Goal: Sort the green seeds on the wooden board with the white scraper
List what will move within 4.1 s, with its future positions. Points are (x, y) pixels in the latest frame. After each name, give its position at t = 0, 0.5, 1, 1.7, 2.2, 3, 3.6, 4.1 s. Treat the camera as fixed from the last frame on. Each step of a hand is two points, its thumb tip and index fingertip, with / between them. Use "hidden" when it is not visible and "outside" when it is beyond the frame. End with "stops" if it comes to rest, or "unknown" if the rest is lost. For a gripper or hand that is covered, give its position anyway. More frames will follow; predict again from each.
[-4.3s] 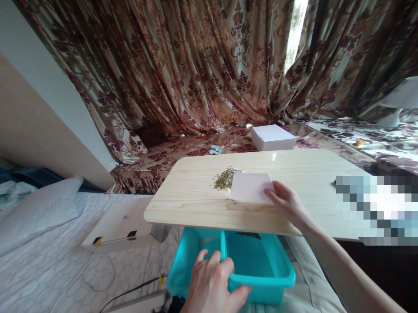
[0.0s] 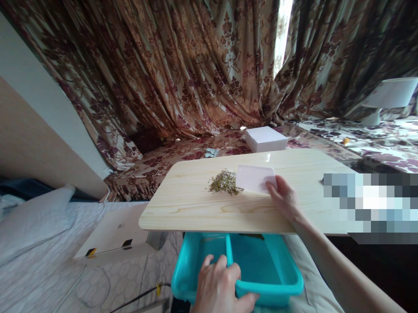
white plastic scraper: (255, 178) (255, 180) (255, 182) (254, 186) (253, 185) (252, 188) stops
left hand: (249, 293)/(240, 286) (249, 294)/(240, 286) (248, 293)/(239, 284) (247, 291)/(239, 285) (246, 288)/(239, 284) (244, 288)/(238, 284) (235, 286)/(231, 285) (236, 286)/(232, 284)

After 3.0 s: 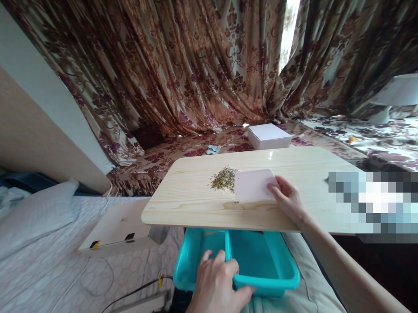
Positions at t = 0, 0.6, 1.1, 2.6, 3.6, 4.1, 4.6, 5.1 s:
white plastic scraper: (255, 185) (254, 187) (252, 185) (246, 203) (255, 181) (254, 184) (247, 183) (238, 189)
left hand: (246, 284)/(239, 279) (236, 281)/(233, 280) stops
right hand: (268, 184)/(268, 185) (268, 186)/(267, 185) (265, 185)/(266, 185) (257, 196)/(256, 197) (267, 182)/(267, 185) (267, 183)/(267, 185) (259, 183)/(259, 183) (250, 188)/(253, 191)

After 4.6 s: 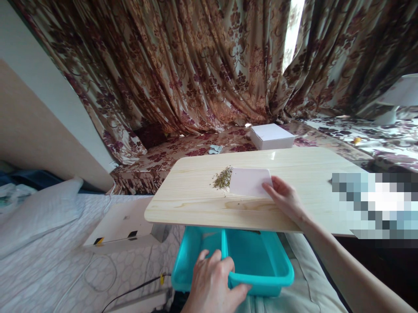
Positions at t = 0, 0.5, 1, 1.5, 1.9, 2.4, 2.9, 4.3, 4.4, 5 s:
white plastic scraper: (250, 183) (241, 188) (251, 197) (247, 207) (264, 177) (258, 181) (259, 185) (259, 195) (260, 189) (255, 183)
teal divided plastic bin: (232, 263) (231, 262) (216, 265) (219, 263) (238, 262) (237, 261) (237, 263) (233, 262) stops
left hand: (240, 281)/(235, 279) (240, 282)/(233, 278) (226, 287)/(220, 282) (232, 286)/(225, 278) (258, 291)/(242, 277) (255, 291)/(239, 277) (250, 290)/(240, 279) (243, 283)/(235, 275) stops
right hand: (262, 183)/(262, 183) (253, 188)/(256, 191) (263, 196)/(267, 200) (260, 204)/(262, 207) (278, 182)/(279, 184) (271, 184)/(271, 186) (272, 186)/(273, 189) (271, 194)/(271, 196) (272, 190)/(274, 192) (268, 185)/(269, 188)

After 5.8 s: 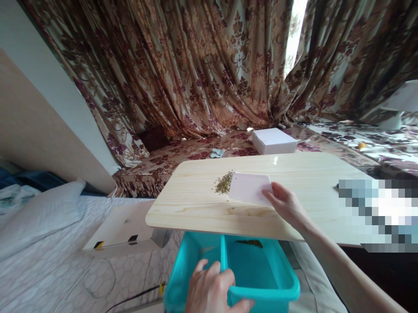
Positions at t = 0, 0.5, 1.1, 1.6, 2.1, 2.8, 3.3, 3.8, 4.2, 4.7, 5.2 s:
white plastic scraper: (250, 189) (246, 190) (249, 212) (277, 182) (279, 183) (276, 188) (280, 193) (278, 198) (276, 199) (265, 200) (274, 198)
teal divided plastic bin: (231, 274) (224, 270) (225, 271) (243, 272) (241, 273) stops
left hand: (241, 298)/(233, 290) (229, 289)/(224, 287) (235, 291)/(228, 288) (258, 298)/(246, 287) (254, 297)/(245, 287) (253, 292)/(245, 286) stops
right hand: (262, 190)/(264, 192) (257, 192)/(259, 194) (264, 209)/(266, 211) (291, 186)/(290, 185) (292, 187)/(290, 187) (290, 190)/(289, 188) (294, 194)/(293, 193) (295, 199)/(293, 200) (293, 201)/(292, 203) (280, 202)/(280, 205) (289, 202)/(288, 203)

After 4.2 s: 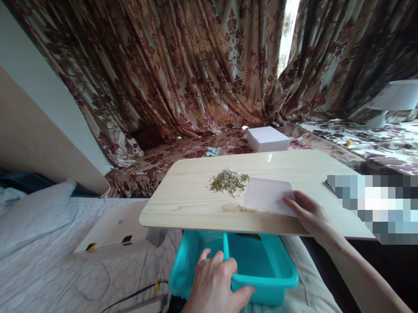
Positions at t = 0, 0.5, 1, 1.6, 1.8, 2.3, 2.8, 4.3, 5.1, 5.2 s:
white plastic scraper: (268, 196) (258, 196) (266, 195) (270, 206) (270, 185) (258, 182) (252, 182) (259, 189) stops
right hand: (284, 197)/(283, 199) (271, 198)/(272, 201) (280, 198)/(280, 199) (284, 205)/(284, 204) (283, 189)/(283, 190) (270, 184)/(270, 185) (264, 183)/(262, 184) (271, 191)/(272, 193) stops

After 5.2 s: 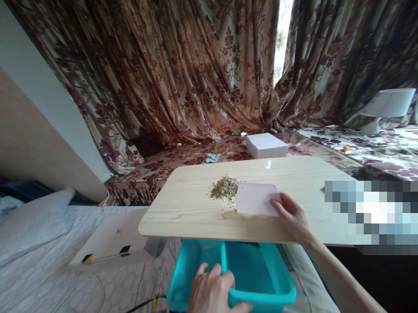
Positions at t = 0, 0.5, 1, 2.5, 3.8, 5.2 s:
white plastic scraper: (257, 199) (254, 200) (245, 214) (255, 197) (251, 211) (250, 196)
teal divided plastic bin: (231, 277) (232, 278) (219, 277) (227, 278) stops
left hand: (244, 306)/(235, 293) (244, 305)/(235, 294) (228, 298)/(223, 295) (239, 308)/(230, 295) (235, 303)/(226, 293) (233, 303)/(226, 295)
right hand: (271, 200)/(271, 201) (267, 201)/(270, 204) (260, 211)/(259, 213) (268, 201)/(268, 202) (264, 211)/(264, 212) (262, 197)/(262, 200)

